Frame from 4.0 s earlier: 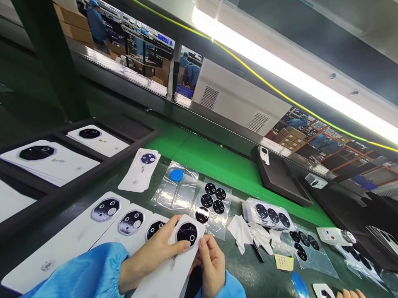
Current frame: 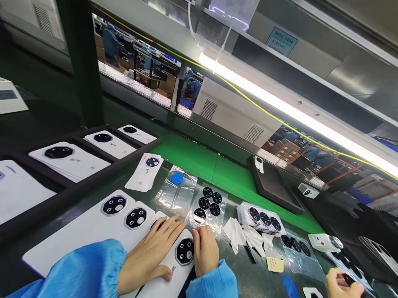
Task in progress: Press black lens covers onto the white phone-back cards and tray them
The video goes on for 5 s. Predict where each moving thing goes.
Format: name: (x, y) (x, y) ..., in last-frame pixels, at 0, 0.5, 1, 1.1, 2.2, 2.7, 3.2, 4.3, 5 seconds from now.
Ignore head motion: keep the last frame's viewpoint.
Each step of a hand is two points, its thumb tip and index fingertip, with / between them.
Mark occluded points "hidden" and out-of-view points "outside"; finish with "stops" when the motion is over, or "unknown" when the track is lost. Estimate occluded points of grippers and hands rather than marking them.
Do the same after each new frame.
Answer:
white phone-back card: (172, 272) (174, 248) (171, 239) (171, 239) (170, 230) (172, 223) stops
left hand: (166, 270)/(187, 227) (178, 251)/(187, 212) (176, 245)/(186, 226) (176, 245)/(185, 225) (176, 240)/(184, 218) (179, 236)/(183, 217) stops

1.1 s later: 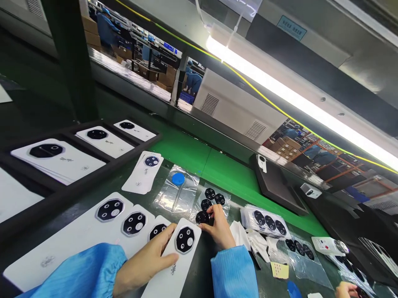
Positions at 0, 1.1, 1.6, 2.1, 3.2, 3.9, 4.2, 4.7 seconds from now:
white phone-back card: (173, 262) (173, 250) (175, 243) (175, 246) (174, 245) stops
black round lens cover: (203, 219) (210, 220) (210, 221) (209, 222) (209, 223) (208, 223) (214, 219) (206, 228)
left hand: (178, 256)/(188, 232) (179, 251)/(186, 224) (182, 247)/(185, 223) (182, 248)/(185, 223) (180, 248)/(187, 223) (181, 248)/(187, 224) (181, 247)/(186, 226) (181, 243)/(188, 228)
right hand: (206, 212)/(207, 203) (210, 225)/(211, 214) (209, 226)/(210, 215) (209, 226)/(210, 216) (209, 226)/(210, 217) (209, 227)/(209, 216) (213, 225)/(215, 213) (205, 234)/(205, 220)

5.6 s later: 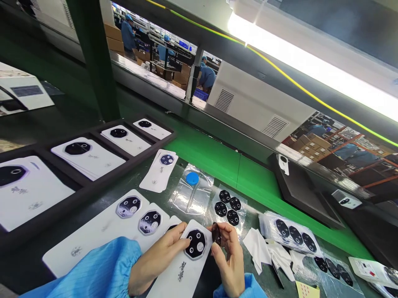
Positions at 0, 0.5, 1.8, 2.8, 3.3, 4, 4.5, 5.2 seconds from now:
white phone-back card: (184, 264) hidden (188, 268) (185, 271) (185, 271) (184, 274) (181, 275) (178, 277)
black round lens cover: (216, 235) (215, 236) (225, 227) (197, 247) (197, 247) (196, 249) (196, 250) (195, 252)
right hand: (214, 240)/(215, 226) (210, 243)/(214, 226) (222, 230)/(224, 219) (200, 258)/(198, 238) (198, 256)/(198, 237) (190, 257)/(197, 238) (188, 261)/(197, 238) (184, 261)/(199, 243)

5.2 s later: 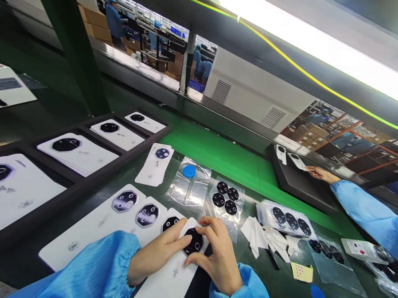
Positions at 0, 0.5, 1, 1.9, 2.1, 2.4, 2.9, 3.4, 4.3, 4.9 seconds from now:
white phone-back card: (176, 264) (175, 263) (177, 262) (179, 264) (179, 264) (178, 264) (176, 263) (176, 260) (173, 269) (190, 263)
black round lens cover: (193, 241) (192, 241) (192, 239) (194, 241) (193, 241) (193, 240) (192, 240) (191, 238) (184, 248) (196, 239)
left hand: (197, 234)/(196, 219) (195, 233)/(195, 218) (192, 225)/(194, 218) (204, 232)/(206, 230) (206, 252)/(203, 239) (204, 255)/(204, 227) (201, 249)/(193, 215) (192, 249)/(195, 217) (195, 230)/(184, 237) (199, 238)/(195, 240)
right hand: (181, 249)/(196, 232) (183, 250)/(196, 230) (208, 223)/(201, 222) (211, 225)/(202, 221) (210, 225)/(202, 224) (209, 226)/(202, 225) (209, 227)/(201, 226) (198, 241)/(203, 242) (191, 236)/(202, 248) (207, 226)/(208, 232)

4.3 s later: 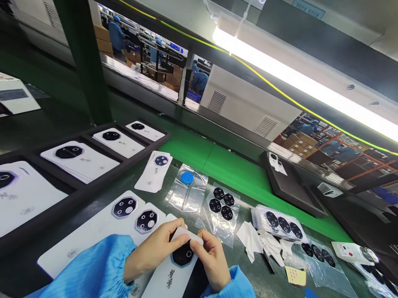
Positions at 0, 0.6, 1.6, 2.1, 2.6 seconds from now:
white phone-back card: (172, 271) (189, 265) (198, 266) (188, 266) (175, 267)
black round lens cover: (183, 251) (195, 241) (194, 240) (194, 239) (191, 236)
left hand: (193, 233)/(182, 240) (198, 239)/(193, 242) (204, 264)/(195, 252) (197, 232)/(200, 227) (194, 225)/(193, 219)
right hand: (190, 237)/(199, 251) (205, 228)/(205, 235) (201, 227)/(200, 237) (209, 226)/(208, 237) (194, 252)/(186, 231)

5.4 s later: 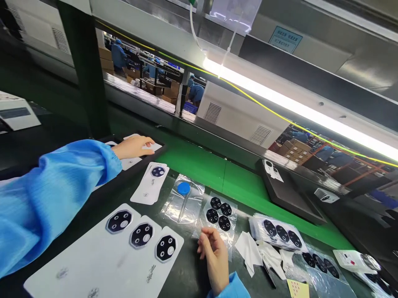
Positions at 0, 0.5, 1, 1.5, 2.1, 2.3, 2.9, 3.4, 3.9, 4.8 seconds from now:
white phone-back card: (153, 270) (153, 270) (155, 284) (180, 288) (184, 265) (184, 267) (187, 263) stops
black round lens cover: (212, 216) (212, 216) (213, 216) (212, 218) (211, 220) (214, 218) (219, 231) (217, 228) stops
right hand: (203, 230)/(201, 231) (213, 221)/(214, 212) (212, 222)/(215, 211) (212, 223)/(211, 205) (211, 225)/(209, 208) (214, 222)/(213, 208) (220, 236)/(220, 224) (218, 236)/(219, 223) (217, 237)/(217, 224) (216, 238)/(216, 225)

